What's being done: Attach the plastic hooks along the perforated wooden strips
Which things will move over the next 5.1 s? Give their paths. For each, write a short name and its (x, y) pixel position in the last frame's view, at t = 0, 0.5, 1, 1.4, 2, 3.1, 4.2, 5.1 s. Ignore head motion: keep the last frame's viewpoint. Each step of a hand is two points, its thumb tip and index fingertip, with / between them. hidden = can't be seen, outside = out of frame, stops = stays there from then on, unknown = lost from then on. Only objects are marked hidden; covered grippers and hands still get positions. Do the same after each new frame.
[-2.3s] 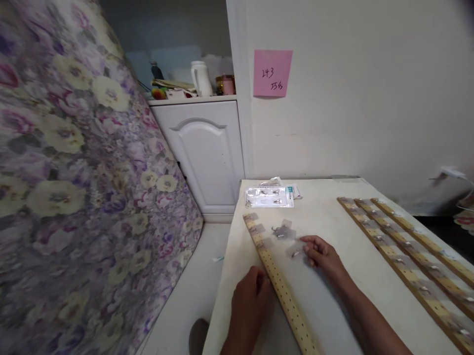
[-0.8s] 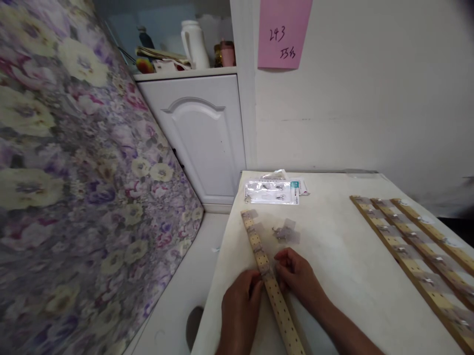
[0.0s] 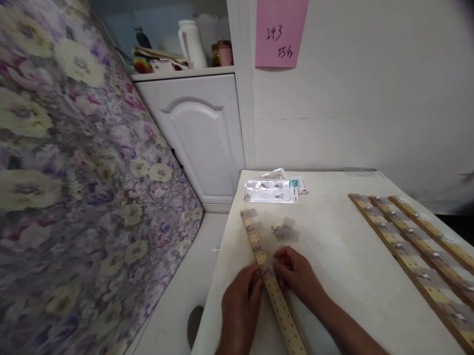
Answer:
clear plastic adhesive hook: (292, 235) (292, 235) (292, 235) (292, 235) (292, 235) (296, 253) (279, 303) (280, 302)
left hand: (259, 281)/(263, 267) (259, 282)/(264, 271) (258, 281)/(264, 272) (258, 281)/(264, 271) (256, 281)/(257, 272) (260, 284)/(264, 284) (270, 318)/(273, 306) (272, 315)/(274, 307)
right hand: (277, 265)/(277, 261) (278, 264)/(276, 259) (272, 265)/(275, 259) (273, 266)/(276, 259) (301, 244)/(300, 240) (302, 248)/(302, 247) (284, 289)/(285, 291) (285, 295)/(285, 292)

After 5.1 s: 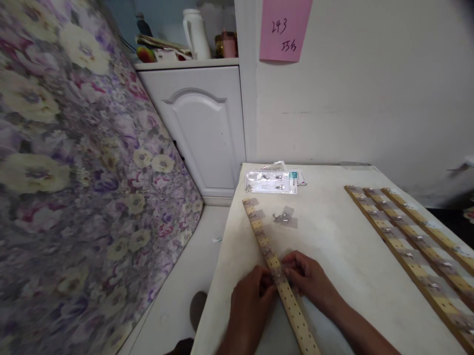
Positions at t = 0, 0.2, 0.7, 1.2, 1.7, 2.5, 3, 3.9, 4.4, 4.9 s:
clear plastic adhesive hook: (290, 222) (290, 222) (290, 222) (290, 222) (290, 222) (290, 222) (290, 222) (292, 219) (321, 265) (327, 302)
left hand: (272, 287)/(274, 281) (273, 287)/(275, 281) (273, 288)/(275, 282) (273, 288)/(275, 282) (273, 288)/(275, 282) (267, 280)/(277, 275) (268, 278)/(276, 274) (269, 277)/(273, 275) (261, 276)/(266, 275) (263, 285)/(267, 282)
right hand: (284, 270)/(284, 268) (285, 270)/(284, 267) (286, 271)/(285, 269) (286, 271)/(285, 270) (286, 272)/(286, 270) (285, 271)/(286, 270) (284, 268)/(286, 267) (294, 219)/(290, 218) (325, 257)/(316, 254) (324, 275)/(318, 275)

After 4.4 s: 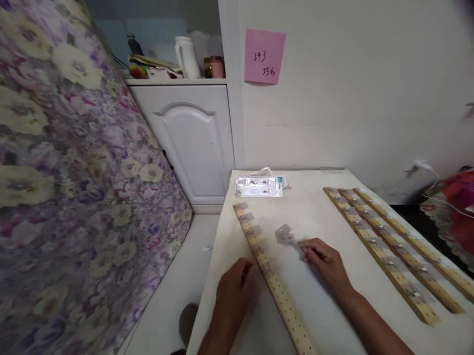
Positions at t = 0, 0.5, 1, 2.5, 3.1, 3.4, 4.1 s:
clear plastic adhesive hook: (295, 244) (297, 263) (287, 277) (282, 292) stops
left hand: (252, 269)/(256, 269) (254, 277)/(258, 275) (272, 302)/(275, 289) (274, 306)/(276, 296) stops
right hand: (306, 248)/(299, 247) (306, 264)/(302, 265) (292, 277)/(292, 271) (288, 287)/(283, 286) (288, 288)/(285, 288) stops

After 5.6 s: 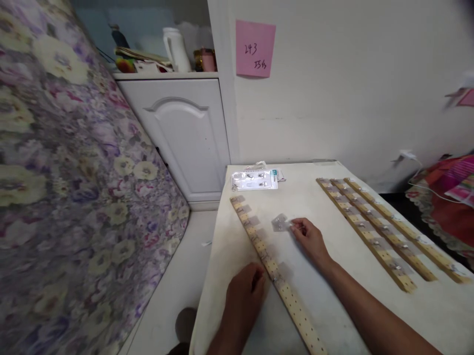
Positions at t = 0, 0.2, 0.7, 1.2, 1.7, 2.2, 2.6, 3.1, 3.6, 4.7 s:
clear plastic adhesive hook: (284, 225) (282, 225) (290, 269) (296, 295) (296, 299) (296, 305) stops
left hand: (260, 279)/(264, 281) (261, 278)/(265, 281) (274, 277)/(281, 291) (290, 302)/(284, 310) (290, 304)/(287, 318) (283, 306)/(287, 316) (285, 324)/(287, 307) (286, 318)/(288, 312) (286, 316)/(288, 312) (286, 315)/(294, 310)
right hand: (292, 228)/(292, 224) (288, 228)/(290, 230) (305, 276)/(302, 277) (316, 303)/(307, 303) (317, 304)/(306, 291) (301, 297)/(304, 297) (300, 294)/(301, 294) stops

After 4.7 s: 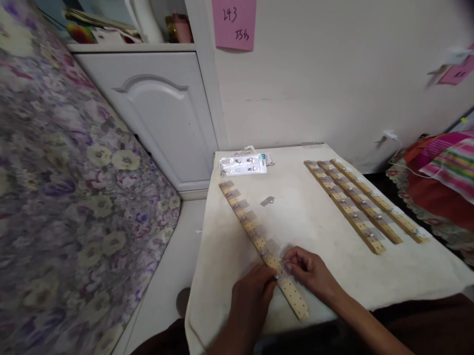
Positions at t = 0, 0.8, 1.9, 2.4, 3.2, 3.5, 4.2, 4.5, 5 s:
clear plastic adhesive hook: (267, 201) (267, 201) (268, 200) (276, 206) (326, 267) (331, 303) (305, 306) stops
left hand: (271, 284)/(279, 278) (273, 282)/(279, 281) (269, 279)/(267, 286) (267, 281)/(265, 288) (287, 304)/(279, 296) (337, 339)/(309, 293) (303, 321)/(293, 300) stops
right hand: (287, 265)/(287, 266) (282, 269)/(285, 264) (278, 203)/(275, 196) (284, 205)/(285, 209) (334, 260)/(329, 258) (339, 292)/(331, 289) (312, 298)/(305, 291) stops

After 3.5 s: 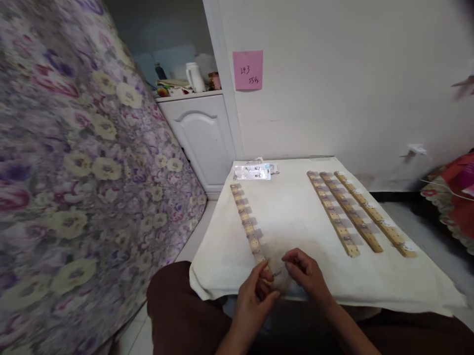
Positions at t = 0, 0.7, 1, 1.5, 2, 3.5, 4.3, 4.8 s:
clear plastic adhesive hook: (278, 268) (265, 273) stops
left hand: (277, 293)/(269, 263) (261, 282)/(260, 269) (261, 282)/(260, 271) (263, 281)/(262, 271) (263, 281)/(262, 272) (262, 279)/(262, 273) (260, 279)/(257, 273) (264, 296)/(265, 287)
right hand: (286, 263)/(285, 263) (273, 270)/(270, 266) (272, 268)/(270, 265) (274, 268)/(269, 265) (274, 268)/(270, 264) (269, 270)/(270, 263) (284, 264)/(284, 265) (278, 294)/(273, 283)

